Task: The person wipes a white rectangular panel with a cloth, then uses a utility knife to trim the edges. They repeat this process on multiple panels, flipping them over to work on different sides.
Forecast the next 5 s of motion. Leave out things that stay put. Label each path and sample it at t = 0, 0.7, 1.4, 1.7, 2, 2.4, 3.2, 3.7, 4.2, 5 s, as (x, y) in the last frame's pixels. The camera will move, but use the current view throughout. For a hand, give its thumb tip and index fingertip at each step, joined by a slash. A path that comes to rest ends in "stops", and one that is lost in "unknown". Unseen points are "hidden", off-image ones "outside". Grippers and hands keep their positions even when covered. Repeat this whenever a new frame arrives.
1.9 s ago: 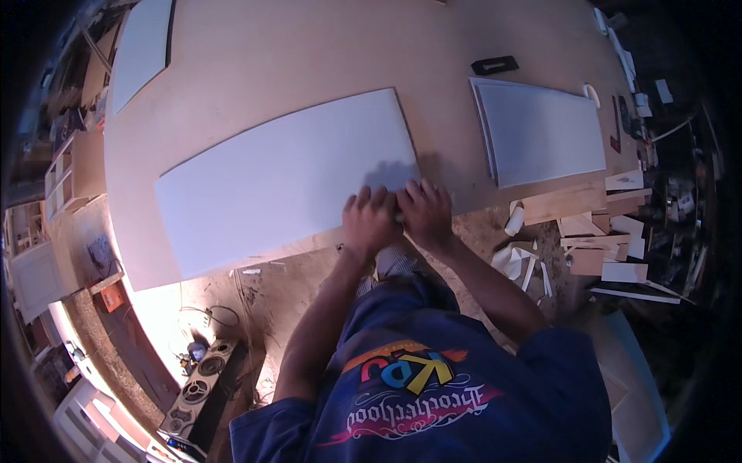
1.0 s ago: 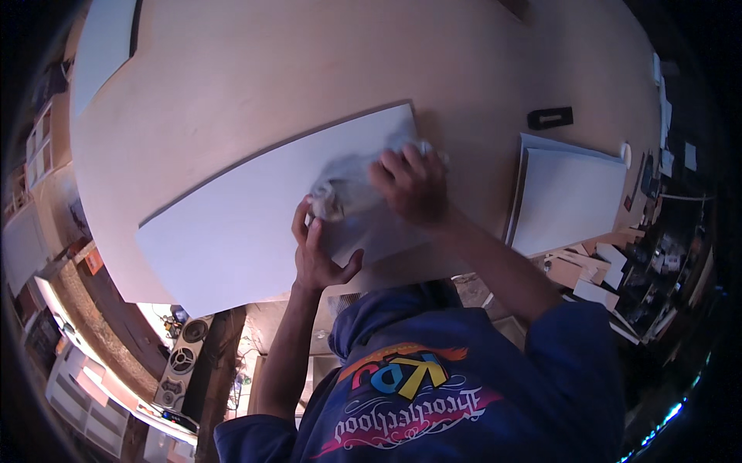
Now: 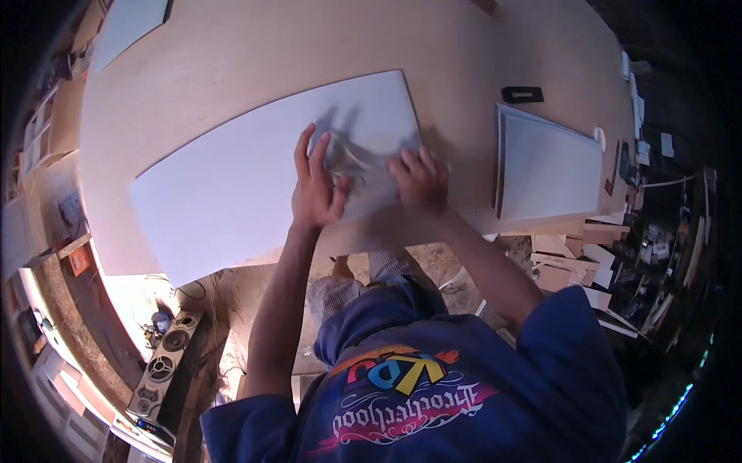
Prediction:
off-white cloth pad: (380, 171) (421, 277) (411, 249) (416, 190) (379, 195) (289, 215) (164, 255) (271, 230) (444, 205) (410, 151)
left hand: (345, 176)/(320, 131) (343, 216)/(333, 193) (414, 268)/(403, 246) (407, 223)/(394, 207) (389, 228)/(370, 219) (310, 252)/(289, 245) (176, 274)/(165, 274) (291, 258)/(266, 253) (443, 233)/(431, 217) (402, 185)/(392, 176)
right hand: (400, 175)/(393, 164) (420, 301)/(417, 269) (424, 269)/(421, 243) (411, 195)/(400, 193) (372, 204)/(372, 203) (286, 226)/(287, 224) (161, 253)/(162, 258) (265, 237)/(266, 237) (440, 205)/(436, 205) (401, 160)/(401, 159)

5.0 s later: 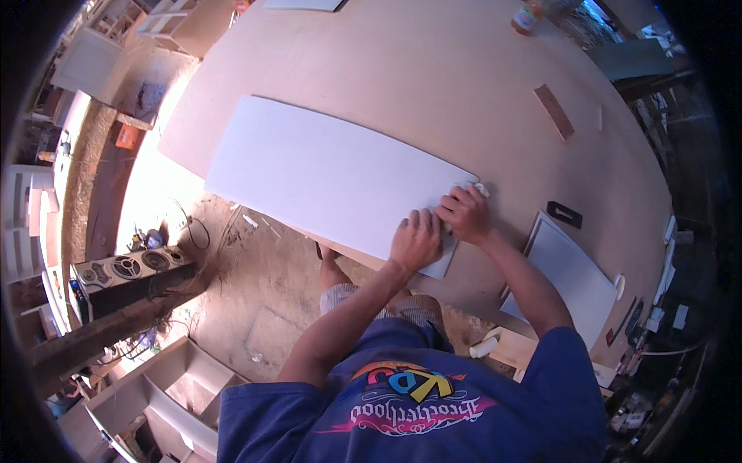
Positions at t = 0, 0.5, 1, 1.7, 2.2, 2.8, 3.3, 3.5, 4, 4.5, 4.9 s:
off-white cloth pad: (452, 211) (366, 143) (237, 115) (392, 154) (438, 258) (340, 214) (250, 115) (254, 98) (233, 173) (250, 224) (301, 264)
left hand: (432, 236)/(428, 224) (354, 181)/(347, 174) (232, 138)/(225, 133) (376, 186)/(372, 175) (411, 266)/(418, 260) (325, 233)/(317, 219) (238, 128)/(235, 119) (232, 102)/(235, 94) (216, 178)/(217, 166) (214, 189)/(206, 156) (295, 216)/(306, 210)
right hand: (442, 215)/(442, 214) (355, 153)/(359, 154) (233, 117)/(228, 122) (383, 158)/(383, 158) (433, 258)/(435, 254) (333, 216)/(335, 213) (246, 113)/(247, 113) (256, 96)/(255, 93) (233, 168)/(233, 163) (256, 240)/(259, 215) (287, 267)/(302, 242)

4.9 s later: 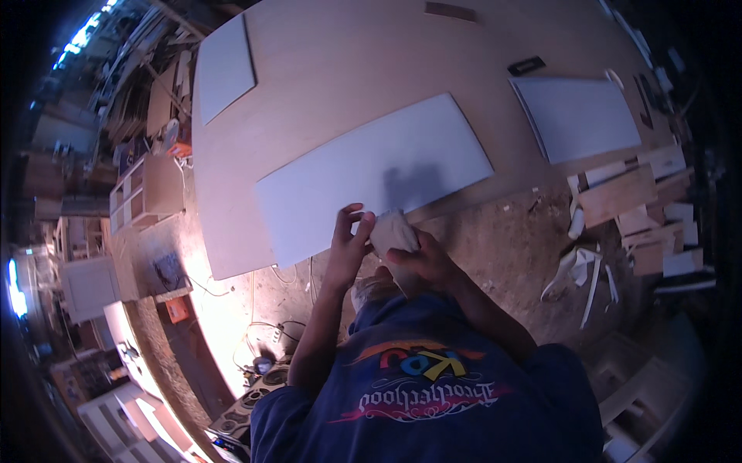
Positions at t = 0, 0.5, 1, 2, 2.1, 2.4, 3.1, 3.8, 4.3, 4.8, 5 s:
white rectangular panel: (371, 179) (372, 173) (402, 188) (394, 180) (393, 180) (395, 184) (392, 186) (391, 184) (350, 212) (365, 181) (367, 187)
off-white cloth pad: (397, 245) (456, 232) (443, 222) (447, 213) (453, 211) (508, 202) (312, 253) (250, 276) (368, 344) (360, 284) (419, 277)
left hand: (364, 213)/(368, 209) (394, 171)/(402, 144) (424, 190)/(438, 162) (411, 176)/(423, 150) (411, 176)/(423, 150) (415, 178)/(428, 152) (420, 177)/(432, 151) (420, 177)/(433, 150) (333, 214)/(365, 205) (394, 186)/(412, 167) (396, 189)/(416, 171)
right hand: (389, 253)/(384, 232) (449, 231)/(459, 220) (435, 227)/(455, 216) (447, 212)/(462, 206) (446, 212)/(461, 205) (501, 203)/(517, 198) (307, 255)/(319, 247) (250, 282)/(262, 272) (362, 343)/(376, 339) (352, 283)/(368, 279) (400, 274)/(423, 272)

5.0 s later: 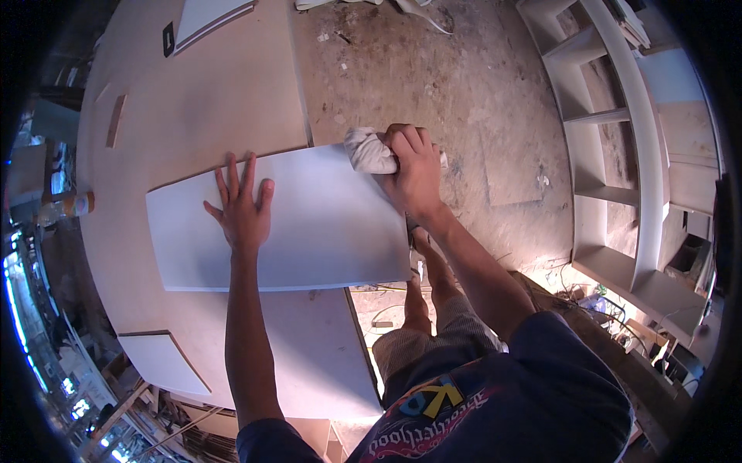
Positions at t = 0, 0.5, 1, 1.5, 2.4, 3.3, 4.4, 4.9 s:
white rectangular panel: (278, 220) (281, 222) (275, 220) (265, 245) (271, 186) (274, 184) (293, 234) (279, 199)
off-white cloth pad: (386, 153) (382, 146) (443, 319) (464, 262) (321, 115) (306, 30) (520, 262) (401, 257)
left hand: (271, 182)/(251, 157) (269, 181)/(248, 157) (255, 195)/(211, 201) (287, 248)/(270, 203) (304, 164)/(280, 134) (307, 166)/(281, 134) (297, 234)/(279, 193) (267, 167)/(236, 150)
right hand: (382, 180)/(377, 145) (378, 163)/(381, 138) (431, 323)/(431, 306) (462, 269)/(460, 242) (328, 131)/(318, 105) (309, 40)/(306, 22) (513, 270)/(525, 247) (406, 273)/(394, 251)

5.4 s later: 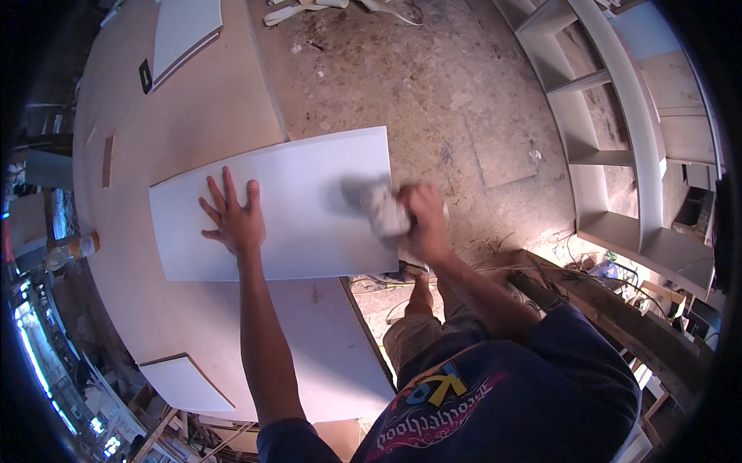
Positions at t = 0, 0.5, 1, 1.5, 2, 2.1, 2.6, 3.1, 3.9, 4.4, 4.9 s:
white rectangular panel: (274, 208) (276, 206) (270, 208) (253, 187) (197, 72) (195, 49) (173, 6) outside (169, 15) stops
off-white cloth pad: (394, 212) (407, 257) (421, 236) (404, 166) outside outside outside outside (200, 11) outside outside
right hand: (391, 222)/(395, 201) (404, 258)/(408, 243) (429, 250)/(408, 223) (425, 181)/(386, 158) outside outside outside outside (217, 7)/(212, 11) outside outside

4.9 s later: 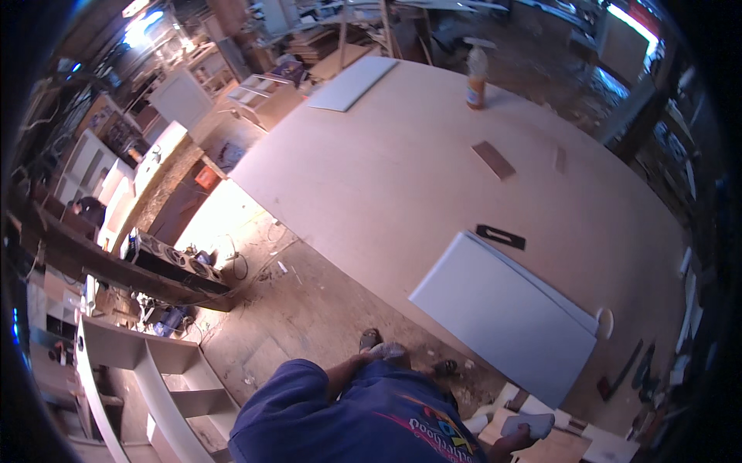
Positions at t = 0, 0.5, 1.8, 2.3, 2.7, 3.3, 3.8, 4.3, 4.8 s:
off-white cloth pad: (527, 426) (457, 296) (353, 164) (354, 121) (360, 119) (364, 121) (348, 205) (375, 288) (407, 270)
white rectangular panel: (351, 83) (351, 83) (354, 86) (351, 89) (354, 90) (359, 87) (325, 126) (330, 204) (327, 203)
left hand: (391, 353)/(387, 349) (336, 348)/(334, 349) (321, 110)/(315, 109) (324, 105)/(321, 115) (332, 110)/(326, 115) (334, 104)/(331, 113) (300, 161)/(305, 169) (334, 271)/(346, 277) (284, 198)/(288, 192)
right hand: (522, 418)/(536, 415) (450, 298)/(468, 284) (351, 163)/(358, 158) (350, 118)/(357, 120) (357, 117)/(362, 119) (363, 121)/(366, 121) (351, 208)/(353, 200) (376, 299)/(378, 292) (404, 274)/(415, 262)

